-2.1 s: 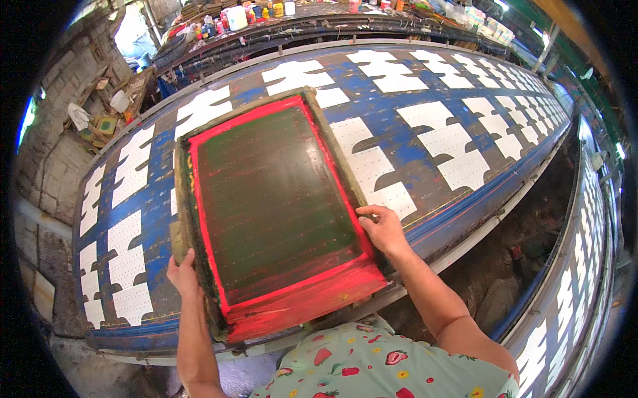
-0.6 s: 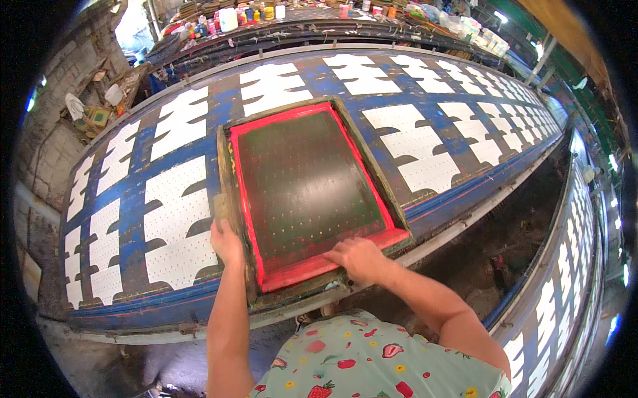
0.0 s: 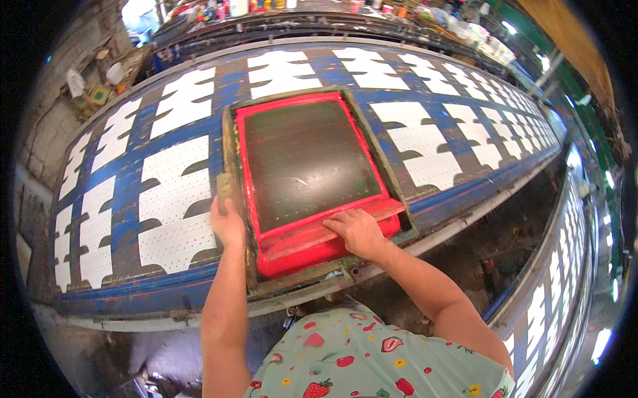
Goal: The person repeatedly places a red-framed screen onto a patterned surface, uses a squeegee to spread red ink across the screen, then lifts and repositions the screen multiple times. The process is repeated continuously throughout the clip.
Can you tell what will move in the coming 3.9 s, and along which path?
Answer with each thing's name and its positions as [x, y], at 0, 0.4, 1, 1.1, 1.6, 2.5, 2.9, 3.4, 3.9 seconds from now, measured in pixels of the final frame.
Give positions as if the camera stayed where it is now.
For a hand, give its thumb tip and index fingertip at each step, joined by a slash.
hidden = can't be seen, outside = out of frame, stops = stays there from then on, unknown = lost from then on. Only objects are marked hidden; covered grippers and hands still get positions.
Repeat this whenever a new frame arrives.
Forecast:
wooden printing screen with red border: [311, 184] [305, 175] [297, 176] [298, 175] [306, 176] [305, 177] [312, 177] [314, 177] [318, 164]
red ink-stained squeegee: [333, 228] [302, 137] [289, 101] [291, 100] [313, 166] [344, 254] [340, 255] [345, 259] [358, 253]
left hand: [227, 199]/[219, 195] [226, 207]/[217, 202] [224, 215]/[215, 209] [224, 213]/[214, 208] [224, 205]/[216, 201] [231, 202]/[217, 202] [222, 207]/[212, 206] [227, 210]/[220, 208] [210, 202]/[202, 197]
right hand: [342, 232]/[327, 221] [310, 141]/[301, 137] [298, 103]/[291, 101] [298, 104]/[292, 103] [325, 167]/[315, 163] [364, 258]/[358, 244] [391, 207]/[390, 192] [390, 205]/[387, 198] [389, 191]/[388, 179]

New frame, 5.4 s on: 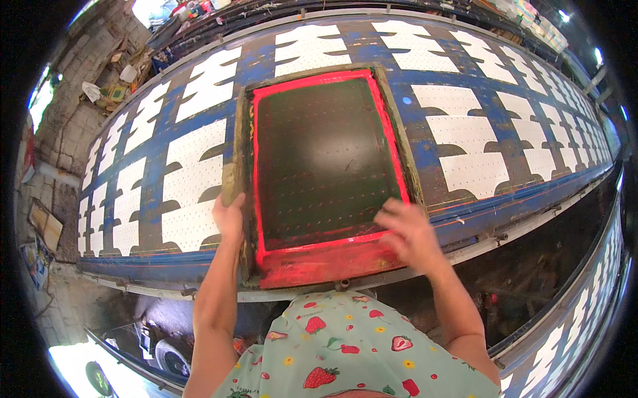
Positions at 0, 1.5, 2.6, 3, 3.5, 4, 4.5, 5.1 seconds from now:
wooden printing screen with red border: [327, 174] [315, 170] [323, 166] [325, 172] [328, 178] [331, 173] [434, 150] [470, 151]
red ink-stained squeegee: [334, 267] [324, 145] [315, 111] [332, 213] [334, 265] [338, 253] [451, 236] [487, 229]
left hand: [241, 195]/[236, 189] [236, 192]/[229, 184] [228, 194]/[233, 203] [238, 186]/[230, 196] [247, 186]/[239, 186] [235, 171]/[228, 167] [344, 164]/[332, 160] [402, 165]/[391, 162]
right hand: [388, 240]/[385, 219] [341, 150]/[326, 140] [325, 112]/[318, 110] [345, 215]/[336, 208] [363, 248]/[366, 235] [422, 217]/[430, 196] [497, 199]/[500, 179] [519, 198]/[521, 184]

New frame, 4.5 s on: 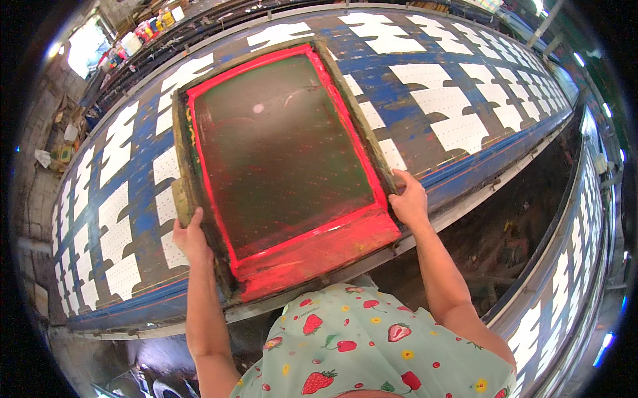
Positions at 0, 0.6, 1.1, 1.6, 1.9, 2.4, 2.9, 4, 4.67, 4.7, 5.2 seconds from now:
wooden printing screen with red border: [284, 167] [343, 150] [338, 155] [338, 163] [336, 161] [335, 152] [331, 149] [340, 159] [350, 159] stops
red ink-stained squeegee: [321, 257] [378, 238] [376, 228] [380, 224] [369, 207] [328, 111] [305, 73] [369, 202] [372, 236] [374, 235] [378, 240]
left hand: [198, 208]/[191, 206] [256, 192]/[247, 191] [262, 187]/[253, 188] [256, 180]/[239, 176] [256, 181]/[241, 175] [254, 192]/[238, 186] [252, 199]/[236, 192] [251, 178]/[234, 177] [251, 187]/[238, 192] [250, 186]/[237, 191] [248, 191]/[240, 192]
right hand: [392, 196]/[394, 171] [433, 185]/[434, 167] [401, 229]/[386, 219] [396, 225]/[378, 216] [384, 205]/[367, 195] [337, 114]/[323, 108] [312, 72]/[300, 70] [378, 202]/[364, 197] [425, 194]/[424, 181] [431, 186]/[431, 170] [428, 182]/[429, 159]

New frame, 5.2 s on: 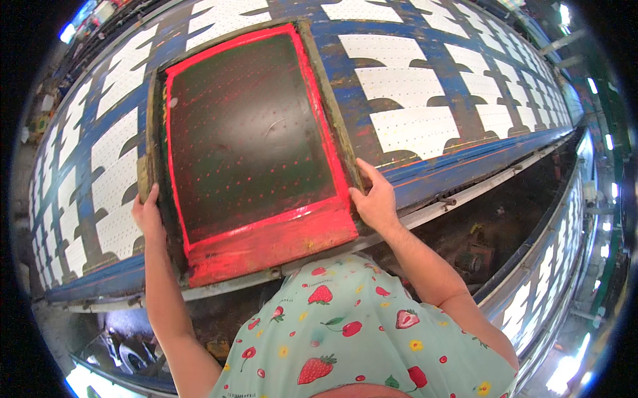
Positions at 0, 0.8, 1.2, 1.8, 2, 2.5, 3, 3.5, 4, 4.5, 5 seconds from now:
wooden printing screen with red border: [254, 151] [308, 119] [392, 109] [416, 107] [394, 112] [400, 106] [399, 104] [397, 101] [392, 99] [399, 100] [400, 102]
red ink-stained squeegee: [274, 251] [335, 226] [416, 200] [436, 189] [444, 188] [437, 169] [433, 166] [387, 56] [371, 24] [390, 55] [434, 160]
left hand: [155, 184]/[152, 183] [182, 160]/[176, 156] [288, 134]/[277, 128] [321, 126]/[307, 121] [320, 126]/[306, 123] [318, 116]/[298, 109] [324, 114]/[304, 109] [322, 126]/[303, 121] [323, 131]/[304, 124] [321, 124]/[303, 119] [326, 112]/[297, 110]
right hand: [352, 188]/[360, 159] [408, 161]/[408, 139] [460, 155]/[458, 135] [473, 155]/[476, 139] [461, 193]/[458, 179] [451, 172]/[438, 164] [447, 167]/[434, 155] [397, 60]/[386, 52] [377, 26]/[366, 19] [397, 58]/[389, 55] [443, 161]/[432, 155]

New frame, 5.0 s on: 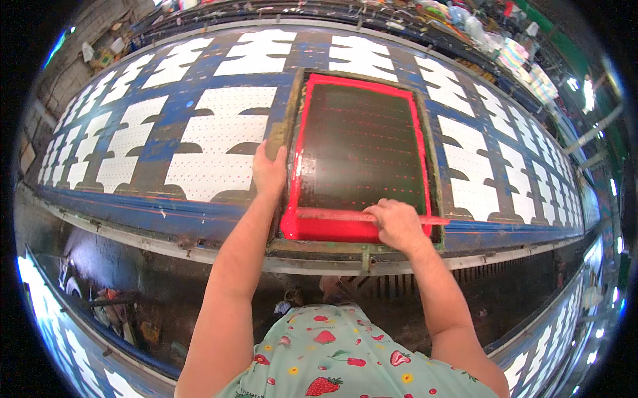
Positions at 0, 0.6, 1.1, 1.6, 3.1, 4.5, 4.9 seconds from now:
wooden printing screen with red border: [359, 157] [357, 159] [366, 162] [374, 162] [477, 180] [468, 176] [465, 174]
red ink-stained squeegee: [371, 217] [364, 241] [361, 246] [368, 251] [481, 245] [476, 197] [464, 136]
left hand: [283, 148]/[265, 141] [276, 154]/[265, 150] [271, 157]/[263, 153] [268, 158]/[260, 153] [419, 176]/[411, 166] [421, 170]/[409, 159] [419, 176]/[406, 165]
right hand: [382, 221]/[370, 211] [415, 229]/[420, 215] [427, 225]/[435, 205] [438, 224]/[440, 205] [505, 227]/[510, 214] [482, 204]/[476, 191] [466, 140]/[458, 130]

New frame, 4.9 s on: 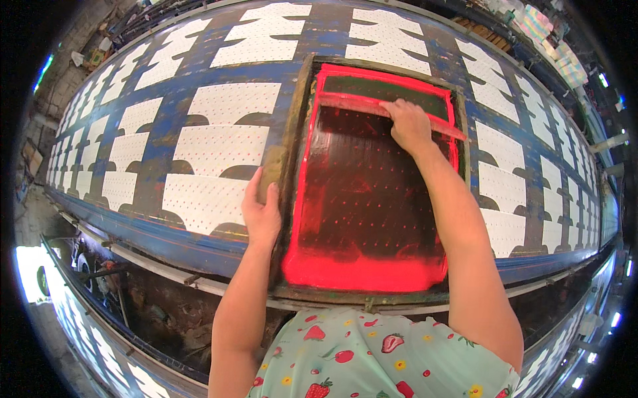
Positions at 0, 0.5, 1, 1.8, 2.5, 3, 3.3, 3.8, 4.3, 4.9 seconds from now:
wooden printing screen with red border: [374, 177] [373, 174] [373, 181] [375, 189] [380, 197] [376, 192] [402, 196] [483, 205] [505, 209] [490, 209]
red ink-stained squeegee: [394, 113] [393, 81] [393, 133] [368, 289] [364, 283] [366, 292] [380, 297] [466, 287] [490, 284] [498, 284]
left hand: [272, 185]/[261, 170] [266, 191]/[255, 174] [270, 181]/[260, 167] [291, 173]/[265, 161] [278, 177]/[263, 169] [280, 184]/[270, 171] [266, 176]/[260, 168] [394, 191]/[386, 180] [445, 204]/[438, 191] [446, 199]/[432, 192]
right hand: [399, 119]/[383, 105] [398, 82]/[386, 73] [398, 135]/[391, 130] [363, 301]/[371, 278] [447, 254]/[461, 232] [451, 257]/[460, 237] [464, 257]/[473, 237] [512, 252]/[518, 235] [523, 255]/[529, 239] [505, 291]/[505, 281]

